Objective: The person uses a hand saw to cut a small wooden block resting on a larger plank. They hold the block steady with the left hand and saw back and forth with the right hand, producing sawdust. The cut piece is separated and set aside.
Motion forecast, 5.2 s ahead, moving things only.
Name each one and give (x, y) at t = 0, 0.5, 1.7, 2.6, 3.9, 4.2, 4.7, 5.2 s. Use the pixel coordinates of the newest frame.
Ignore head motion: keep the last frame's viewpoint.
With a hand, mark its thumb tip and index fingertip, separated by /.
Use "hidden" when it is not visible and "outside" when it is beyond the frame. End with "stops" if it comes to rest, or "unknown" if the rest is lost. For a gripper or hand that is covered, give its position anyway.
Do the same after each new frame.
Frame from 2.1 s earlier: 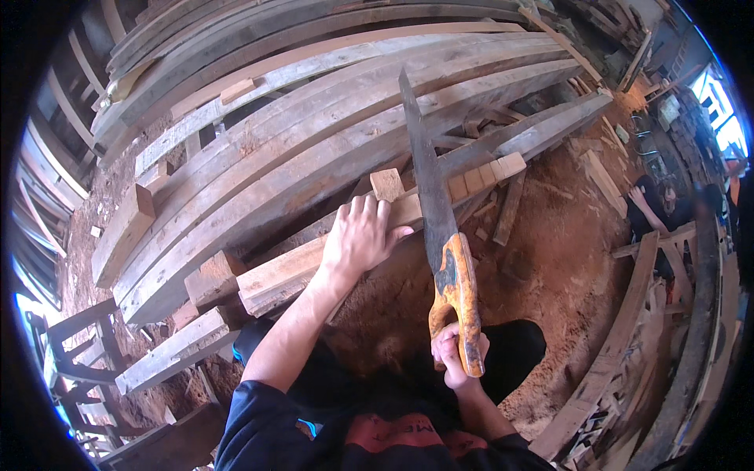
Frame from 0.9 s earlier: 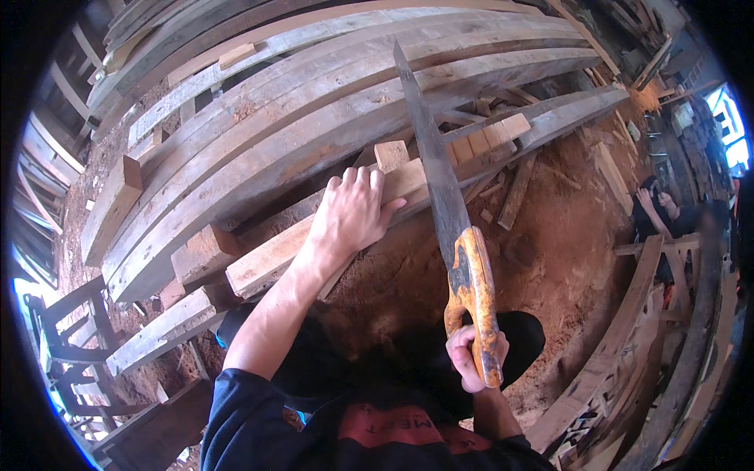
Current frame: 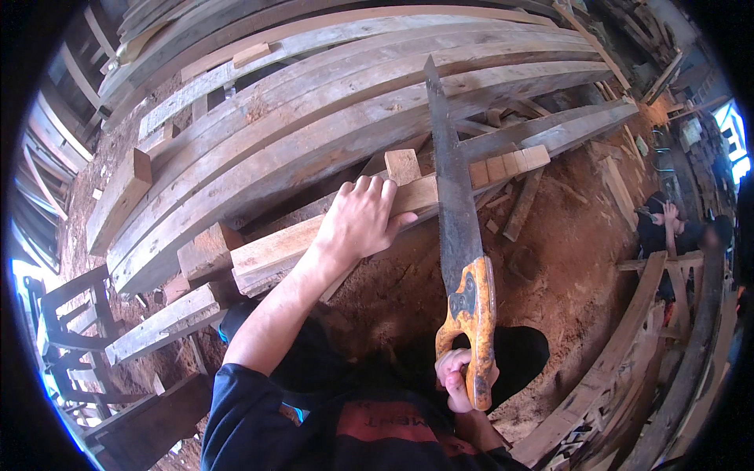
hand saw with orange handle: (459, 235) (456, 212) (458, 223) (464, 267) (477, 241) (473, 239) (471, 240) (484, 232)
right hand: (445, 375)/(451, 366) (439, 353)/(447, 354) (446, 346)/(453, 339) (430, 383)/(442, 382) (465, 387)/(481, 372) (461, 384)/(474, 371) (456, 384)/(467, 373) (476, 377)/(483, 367)

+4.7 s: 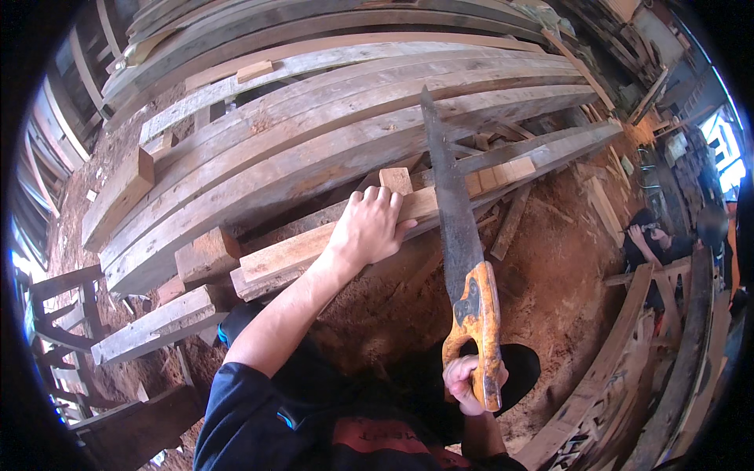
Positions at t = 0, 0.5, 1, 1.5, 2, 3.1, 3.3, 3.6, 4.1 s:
hand saw with orange handle: (462, 247) (474, 239) (566, 197) (574, 219) hidden (575, 226) stops
notched wooden stick: (410, 206) (412, 204) (416, 201) (412, 202) (417, 213) (416, 207) (419, 219) (422, 223) (409, 200)
left hand: (411, 221)/(389, 204) (412, 220)/(389, 201) (414, 219)/(390, 200) (408, 219)/(371, 202) (405, 233)/(384, 204) (396, 225)/(392, 207) (393, 230)/(402, 216) (398, 232)/(404, 221) (400, 215)/(379, 194)
right hand: (451, 385)/(461, 375) (471, 377)/(477, 367) (547, 335)/(551, 324) (556, 326)/(552, 322) unknown

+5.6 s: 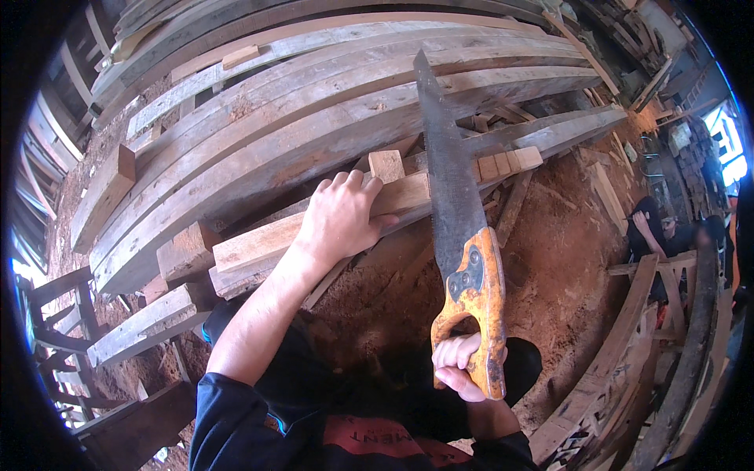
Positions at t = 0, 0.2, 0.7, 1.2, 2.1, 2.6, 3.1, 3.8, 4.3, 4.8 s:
hand saw with orange handle: (459, 221) (457, 222) (460, 222) (468, 222) (486, 223) (476, 223) (466, 224) (473, 225) (470, 226) (459, 228)
right hand: (432, 372)/(457, 363) (430, 370)/(455, 362) (434, 369)/(458, 360) (443, 373)/(471, 361) (450, 380)/(478, 369) unknown

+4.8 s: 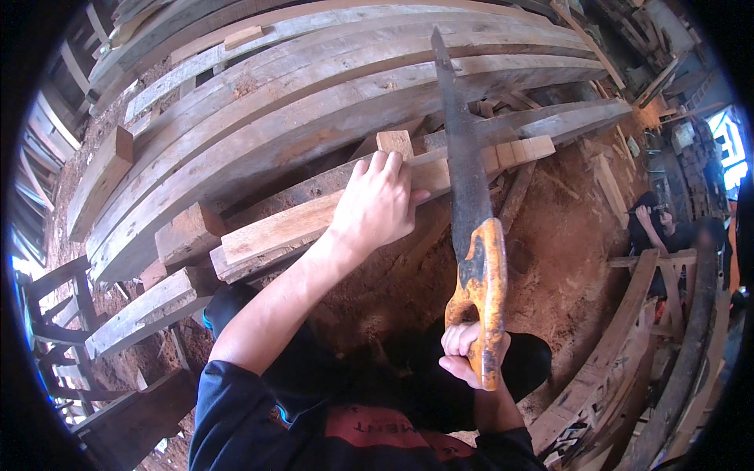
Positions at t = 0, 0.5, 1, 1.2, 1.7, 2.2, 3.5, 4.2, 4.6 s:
hand saw with orange handle: (471, 210) (475, 212) (471, 171) (471, 182) (475, 187) (471, 201) (482, 219) (469, 175) (470, 160)
notched wooden stick: (418, 178) (422, 178) (423, 152) (425, 161) (426, 164) (423, 172) (429, 165) (428, 164) (427, 160)
left hand: (419, 195)/(400, 178) (427, 201)/(396, 170) (423, 171)/(396, 147) (427, 179)/(398, 153) (427, 181)/(401, 151) (427, 192)/(401, 167) (428, 184)/(404, 163) stops
right hand: (438, 359)/(463, 350) (463, 345)/(463, 336) (465, 300)/(468, 301) (454, 318)/(463, 315) (447, 324)/(457, 325) (435, 340)/(448, 335) (462, 354)/(467, 348) (453, 309)/(457, 309) (450, 291)/(454, 297)

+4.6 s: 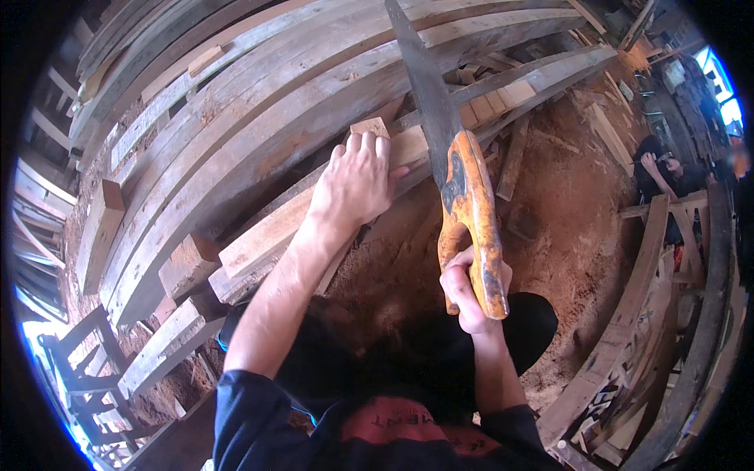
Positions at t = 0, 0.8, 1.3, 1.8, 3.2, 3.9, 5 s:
hand saw with orange handle: (445, 139) (472, 207) (453, 156) (442, 182) stops
notched wooden stick: (402, 147) (406, 154) (407, 157) (389, 185) (372, 193) stops
left hand: (404, 170)/(377, 150) (408, 178)/(382, 157) (409, 180)/(379, 160) (390, 208)/(360, 184) outside outside outside
right hand: (446, 281)/(453, 286) (470, 337)/(475, 338) (453, 289)/(458, 295) (447, 328)/(448, 326) (445, 319)/(447, 315) stops

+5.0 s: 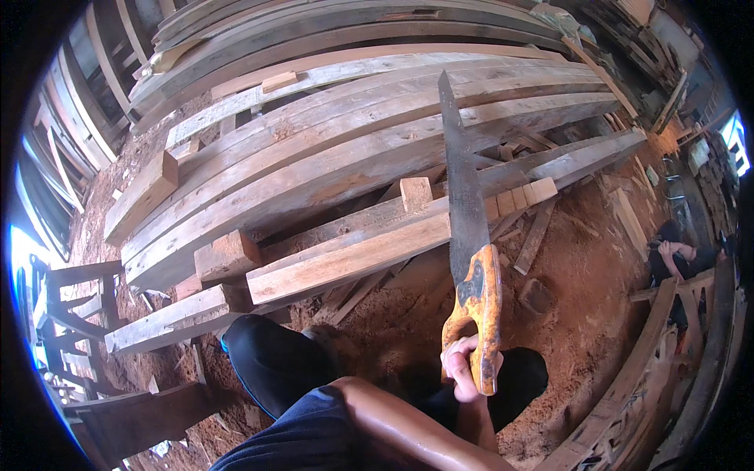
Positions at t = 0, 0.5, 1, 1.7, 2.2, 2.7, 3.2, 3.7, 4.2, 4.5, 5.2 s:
notched wooden stick: (408, 240) (408, 240) (408, 240) (408, 240) (408, 240) (416, 235) (414, 235) (422, 231) stops
left hand: outside outside outside outside (460, 395)/(481, 371) (414, 264)/(397, 223) (411, 263)/(391, 227) unknown
right hand: (449, 356)/(453, 356) (449, 359)/(454, 358) (450, 358)/(455, 358) (450, 357)/(455, 357) (440, 357)/(449, 361) stops

